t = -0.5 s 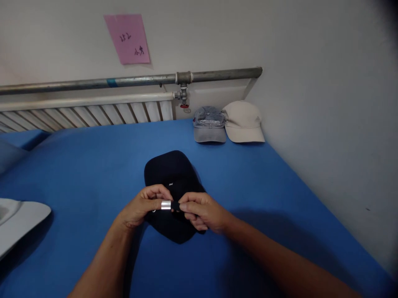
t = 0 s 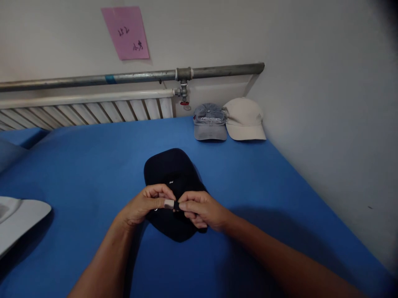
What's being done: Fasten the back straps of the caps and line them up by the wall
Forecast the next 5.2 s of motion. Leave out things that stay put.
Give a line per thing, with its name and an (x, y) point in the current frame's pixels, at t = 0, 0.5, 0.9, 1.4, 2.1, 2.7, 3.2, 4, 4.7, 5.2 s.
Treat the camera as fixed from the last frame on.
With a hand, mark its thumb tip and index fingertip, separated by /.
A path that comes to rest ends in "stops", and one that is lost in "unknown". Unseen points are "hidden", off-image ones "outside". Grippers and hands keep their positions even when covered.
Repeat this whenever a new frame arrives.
left hand: (173, 202)/(173, 200) (175, 203)/(176, 201) (175, 204)/(176, 200) (175, 209)/(176, 201) (173, 209)/(173, 201) (176, 201)/(175, 205) (175, 220)/(178, 211) (167, 212)/(170, 212) (162, 222)/(170, 218) (164, 210)/(170, 206)
right hand: (179, 205)/(179, 209) (179, 206)/(182, 209) (179, 207)/(182, 202) (182, 210)/(181, 201) (183, 211)/(183, 201) (177, 214)/(171, 207) (178, 205)/(179, 206) (183, 206)/(184, 211) (179, 215)/(180, 220) (180, 216)/(180, 223)

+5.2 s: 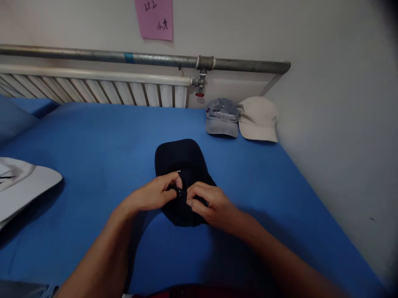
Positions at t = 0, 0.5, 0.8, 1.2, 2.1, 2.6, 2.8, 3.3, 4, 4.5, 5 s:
left hand: (174, 193)/(180, 190) (183, 186)/(181, 178) (185, 185)/(181, 177) (186, 186)/(182, 178) (188, 189)/(185, 181) (187, 188)/(183, 180) (185, 186)/(182, 178) (187, 190)/(185, 182) (188, 191)/(188, 187) (182, 191)/(185, 185) (189, 198)/(194, 189)
right hand: (190, 200)/(190, 206) (193, 191)/(194, 197) (192, 190)/(195, 196) (193, 191)/(194, 198) (189, 193)/(191, 196) (192, 193)/(192, 190) (192, 198)/(192, 192) (194, 193)/(198, 198) (193, 190)/(195, 196) (204, 186)/(201, 183) (200, 195)/(198, 197)

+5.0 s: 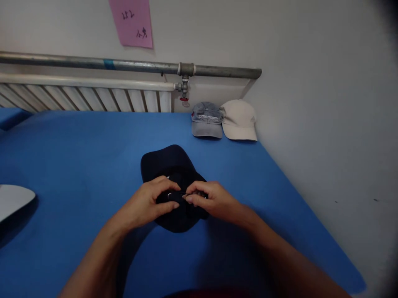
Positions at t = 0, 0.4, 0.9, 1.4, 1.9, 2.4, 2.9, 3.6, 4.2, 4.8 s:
navy baseball cap: (173, 187) (173, 187) (174, 187) (174, 187) (173, 187) (173, 188) (178, 187) (203, 210) (167, 199) (167, 180)
left hand: (176, 202)/(181, 192) (178, 200)/(178, 197) (177, 196)/(177, 197) (176, 199)/(180, 198) (177, 204)/(175, 207) (179, 203)/(175, 205) (169, 196)/(164, 203) (194, 229)/(176, 235) (108, 125)/(119, 120) (133, 153)/(139, 145)
right hand: (187, 197)/(185, 200) (186, 196)/(187, 200) (186, 193)/(189, 200) (185, 203)/(181, 199) (185, 204)/(181, 204) (184, 201)/(184, 208) (199, 207)/(190, 193) (222, 194)/(219, 189) (213, 173)/(199, 177) (190, 198)/(181, 183)

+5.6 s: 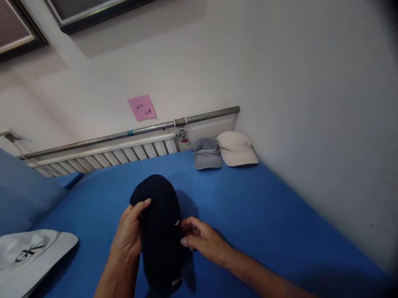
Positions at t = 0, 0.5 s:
navy baseball cap: (160, 230) (158, 215)
left hand: (153, 201)/(149, 201) (137, 190)/(138, 181)
right hand: (183, 242)/(178, 230) (188, 222)/(183, 222)

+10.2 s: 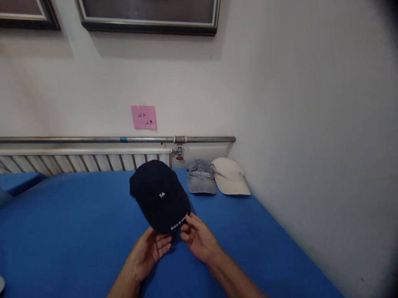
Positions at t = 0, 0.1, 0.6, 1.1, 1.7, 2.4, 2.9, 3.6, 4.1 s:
navy baseball cap: (160, 195) (165, 187) (176, 175) stops
white cap with CK logo: (2, 286) (2, 286) (2, 286) (2, 286) (2, 286) (2, 286) outside outside (166, 267)
left hand: (160, 226)/(165, 226) (162, 225)/(167, 226) (163, 226)/(169, 225) (165, 226)/(170, 225) (166, 223)/(172, 224) outside outside outside (123, 237)/(119, 234)
right hand: (183, 214)/(188, 216) (181, 203)/(188, 207) (183, 185)/(180, 185) unknown

